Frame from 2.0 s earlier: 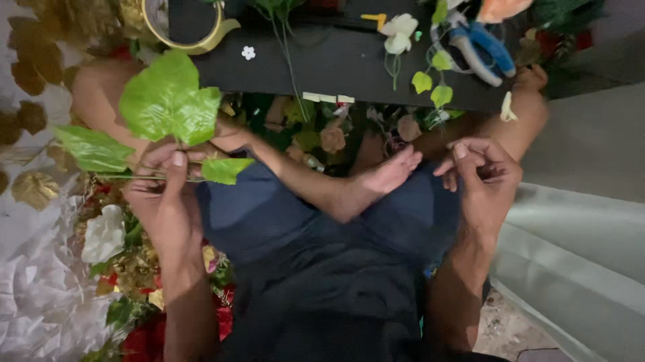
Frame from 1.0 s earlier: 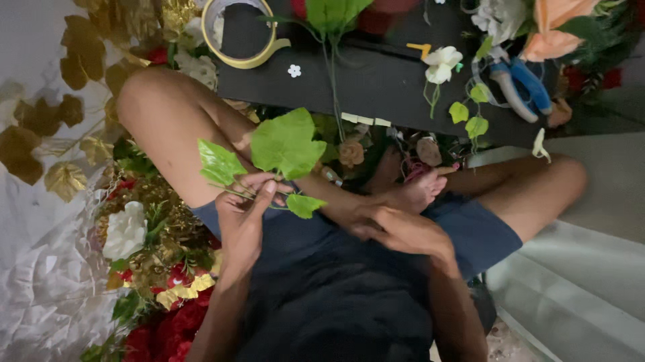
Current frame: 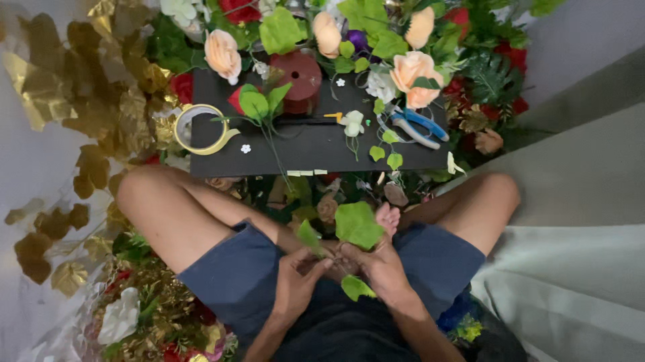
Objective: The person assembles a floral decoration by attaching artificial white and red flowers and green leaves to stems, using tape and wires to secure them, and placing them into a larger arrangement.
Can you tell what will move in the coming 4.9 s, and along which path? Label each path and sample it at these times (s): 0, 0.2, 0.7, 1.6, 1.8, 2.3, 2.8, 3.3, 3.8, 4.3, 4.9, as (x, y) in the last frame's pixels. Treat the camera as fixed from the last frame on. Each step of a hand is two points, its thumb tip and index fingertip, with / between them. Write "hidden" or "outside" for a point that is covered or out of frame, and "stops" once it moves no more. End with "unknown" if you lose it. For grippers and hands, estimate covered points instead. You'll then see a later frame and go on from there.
light green three-leaf sprig: (348, 239) (350, 242) (271, 234) (236, 245) (233, 239) (271, 227) (297, 232) (333, 161) (357, 107) stops
dark green leaf sprig: hidden hidden hidden hidden (295, 219) (380, 216) (398, 195) hidden hidden hidden hidden
left hand: (331, 263)/(328, 272) (330, 265)/(333, 265) (260, 253)/(258, 249) (228, 259)/(226, 253) (229, 256)/(226, 248) (264, 254)/(263, 250) (284, 255)/(285, 251) (323, 199)/(324, 192) (348, 202)/(337, 166) (301, 276)/(297, 281) (246, 276)/(263, 278)
right hand: (342, 251)/(342, 237) (345, 253)/(347, 227) (349, 231)/(339, 218) (311, 192)/(326, 199) (341, 234)/(332, 238) (373, 256)/(374, 258) (378, 243)/(378, 242) (390, 163)/(387, 145) (390, 227)/(383, 230) (352, 244)/(360, 263) (287, 219)/(279, 225)

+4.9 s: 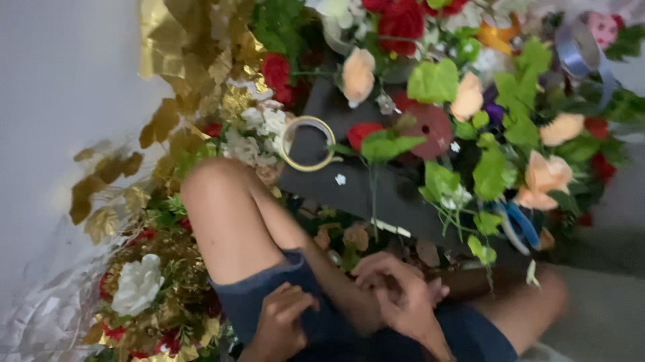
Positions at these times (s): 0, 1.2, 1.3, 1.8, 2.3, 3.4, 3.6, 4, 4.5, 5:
red rose with leaves and stem: (375, 143) (365, 173) (368, 175) (354, 168) (344, 140) (397, 191) (414, 209) (400, 192) (361, 150) (382, 164)
left hand: (299, 308)/(315, 316) (365, 205)/(362, 213) (367, 208)/(366, 218) (371, 206)/(364, 209) (380, 201)/(368, 218) (410, 236)/(413, 233) (411, 242)/(411, 236) (400, 234)/(391, 232) (397, 215)/(384, 222) (410, 225)/(399, 222)
right hand: (378, 280)/(367, 284) (365, 214)/(363, 212) (363, 216)/(363, 210) (380, 223)/(372, 235) (389, 231)/(370, 239) (392, 231)/(388, 242) (395, 239)/(391, 245) (398, 258)/(389, 252) (413, 257)/(400, 236) (406, 265)/(396, 268)

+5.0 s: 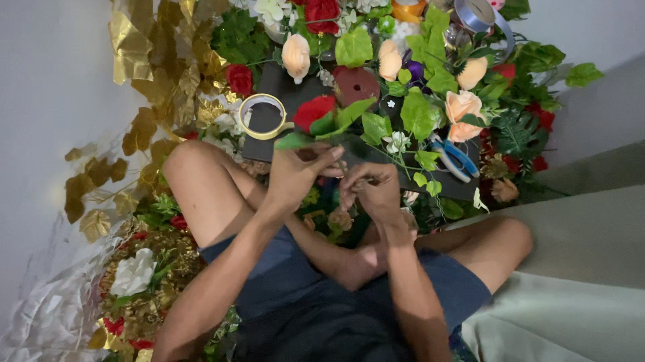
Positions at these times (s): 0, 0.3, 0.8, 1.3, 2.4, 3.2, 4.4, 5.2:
red rose with leaves and stem: (319, 119) (318, 124) (322, 128) (321, 134) (336, 137) (339, 144) (326, 149) (315, 157)
left hand: (343, 154)/(337, 157) (340, 158)/(334, 160) (336, 161)/(340, 150) (350, 171)/(342, 158) (358, 178)/(344, 180) (350, 180)/(345, 177) (342, 185)/(341, 188) (334, 197)/(333, 184)
right hand: (345, 186)/(341, 195) (341, 184)/(342, 200) (347, 177)/(344, 189) (343, 183)/(338, 193) (341, 199)/(339, 194) (337, 198)/(335, 207) (358, 188)/(351, 211) (351, 193)/(350, 213)

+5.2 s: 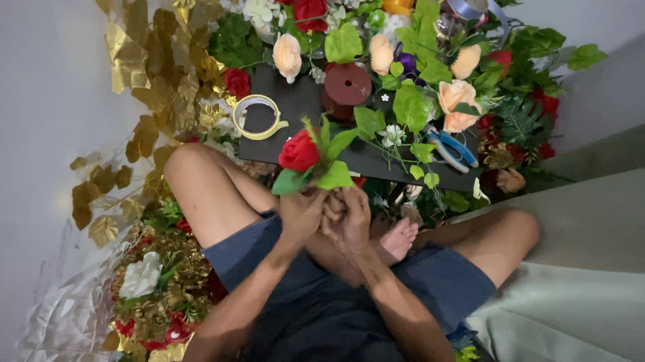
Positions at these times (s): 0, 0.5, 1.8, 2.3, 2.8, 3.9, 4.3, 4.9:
red rose with leaves and stem: (307, 156) (301, 147) (311, 156) (322, 158) (282, 167) (286, 179) (313, 175) (292, 163)
left hand: (328, 195)/(327, 182) (323, 179)/(320, 182) (330, 188)/(326, 179) (347, 192)/(340, 179) (318, 202)/(306, 199) (317, 195)/(323, 210) (328, 206)/(324, 209) (313, 195)/(308, 191)
right hand: (344, 190)/(344, 210) (347, 190)/(330, 186) (353, 193)/(338, 210) (348, 202)/(349, 214) (313, 210)/(317, 208) (328, 206)/(328, 208) (332, 213)/(335, 201) (320, 207)/(317, 207)

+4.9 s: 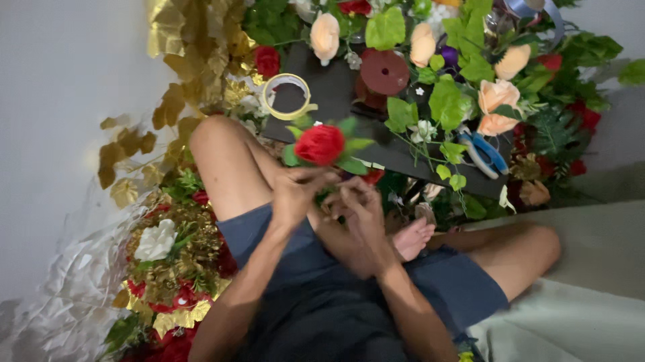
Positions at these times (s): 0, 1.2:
red rose with leaves and stem: (321, 147) (325, 132)
left hand: (340, 181)/(335, 177) (346, 164)/(344, 164)
right hand: (343, 195)/(340, 194) (366, 185)/(360, 179)

